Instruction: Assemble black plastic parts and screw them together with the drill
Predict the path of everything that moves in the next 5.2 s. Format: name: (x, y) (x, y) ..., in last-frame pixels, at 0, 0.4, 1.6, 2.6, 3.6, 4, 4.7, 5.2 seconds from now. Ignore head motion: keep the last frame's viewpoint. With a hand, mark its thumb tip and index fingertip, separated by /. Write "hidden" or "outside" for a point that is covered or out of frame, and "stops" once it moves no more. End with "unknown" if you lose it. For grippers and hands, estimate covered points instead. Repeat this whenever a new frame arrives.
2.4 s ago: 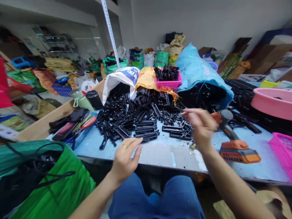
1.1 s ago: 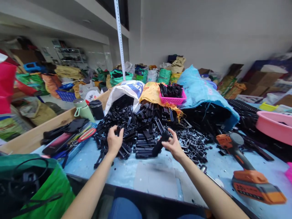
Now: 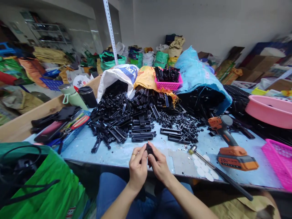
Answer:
wide black plastic plate: (151, 153) (147, 143) (149, 154) (144, 156) (144, 155) (144, 155) (152, 154) (152, 154)
narrow black plastic arm: (148, 152) (145, 143) hidden hidden hidden hidden (145, 161) (145, 161)
forked black plastic arm: hidden hidden hidden (171, 163) (167, 163) (166, 159) (173, 161) (173, 161)
left hand: (145, 154)/(147, 145) (141, 144)/(144, 137) (147, 156)/(151, 150) (155, 157)/(157, 153) (160, 169)/(155, 154) (159, 167)/(155, 156) (165, 125)/(164, 124) (140, 149)/(137, 149)
right hand: (149, 156)/(149, 143) (146, 146)/(145, 135) (193, 107)/(194, 104) (169, 169)/(171, 164) (165, 166)/(166, 163) (165, 163)/(168, 159) (181, 124)/(181, 123) (181, 120)/(179, 121)

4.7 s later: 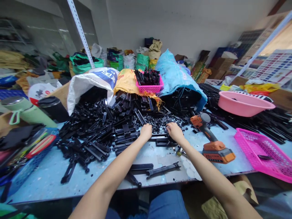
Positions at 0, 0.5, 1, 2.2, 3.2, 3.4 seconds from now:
wide black plastic plate: (139, 167) (139, 167) (141, 169) (139, 168) (133, 175) (132, 176)
forked black plastic arm: (163, 170) (163, 170) (163, 170) (163, 168) (123, 170) (117, 170)
left hand: (151, 131)/(151, 130) (124, 168)/(122, 167) (125, 171)/(129, 164) (149, 179)/(148, 163) unknown
right hand: (167, 128)/(167, 126) (166, 123)/(165, 123) (156, 156)/(156, 155) (157, 178)/(154, 165) (131, 167)/(134, 162) (131, 137)/(133, 134)

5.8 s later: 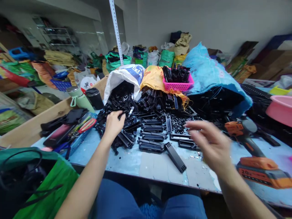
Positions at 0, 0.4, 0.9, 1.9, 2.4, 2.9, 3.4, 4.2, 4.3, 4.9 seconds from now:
wide black plastic plate: (175, 157) (173, 150) (169, 165) (160, 154) (163, 164) (157, 161) (154, 162) stops
narrow black plastic arm: (121, 116) (119, 122) (155, 160) (155, 153) (158, 155) (162, 156) (165, 158) hidden hidden hidden
forked black plastic arm: hidden hidden hidden hidden hidden (192, 109) (184, 162) (178, 173) (178, 174) (180, 168)
left hand: (124, 116)/(122, 112) (122, 122)/(118, 120) (159, 163)/(158, 157) (154, 155)/(155, 148) (154, 162)/(163, 159) (150, 160)/(158, 156) (174, 159)/(171, 161) (171, 180)/(166, 162) (169, 183)/(164, 163) (171, 178)/(166, 164)
right hand: (190, 137)/(187, 130) (169, 153)/(169, 143) (166, 151)/(159, 143) (158, 159)/(156, 145) (189, 109)/(190, 107) (194, 117)/(197, 116) (180, 169)/(182, 163) (176, 179)/(179, 175) (175, 179)/(178, 174) (175, 172)/(180, 168)

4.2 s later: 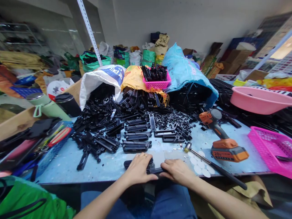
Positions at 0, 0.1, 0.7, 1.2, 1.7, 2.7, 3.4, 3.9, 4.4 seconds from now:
wide black plastic plate: (138, 164) (136, 165) (138, 164) (147, 161) (147, 161) (146, 162) (146, 164) (146, 164) (149, 163)
forked black plastic arm: (161, 170) (160, 171) (161, 165) (170, 167) (170, 167) (170, 167) (170, 167) (170, 167) (171, 170)
left hand: (156, 178)/(151, 161) (154, 181)/(149, 162) (156, 175)/(151, 163) (162, 125)/(162, 125) (133, 145)/(136, 144) (135, 161)/(138, 155) (142, 170)/(141, 175) (140, 169)/(139, 174) (158, 178)/(153, 159)
right hand: (161, 175)/(164, 170) (160, 175)/(163, 170) (159, 169)/(164, 164) (170, 147)/(169, 143) (166, 123)/(166, 122) (163, 160)/(162, 161) (138, 170)/(132, 161) (138, 165)/(132, 159) (161, 170)/(159, 157)

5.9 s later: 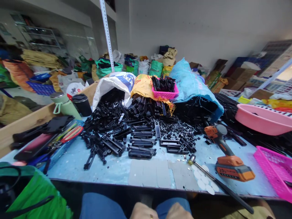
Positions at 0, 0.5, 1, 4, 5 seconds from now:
orange and grey cordless drill: (224, 149) (224, 149) (224, 149) (161, 116) (142, 124)
wide black plastic plate: hidden (157, 180) (154, 188) (139, 169) (139, 169)
forked black plastic arm: hidden (160, 174) (158, 184) hidden hidden

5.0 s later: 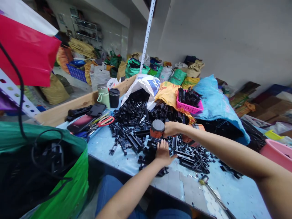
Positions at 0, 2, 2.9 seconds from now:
orange and grey cordless drill: (175, 130) (192, 129) (194, 138)
left hand: (176, 155)/(166, 143) (163, 175)/(161, 159) (164, 174)/(160, 158)
right hand: (166, 137)/(168, 136) (180, 131)/(182, 131) (186, 142)/(184, 140)

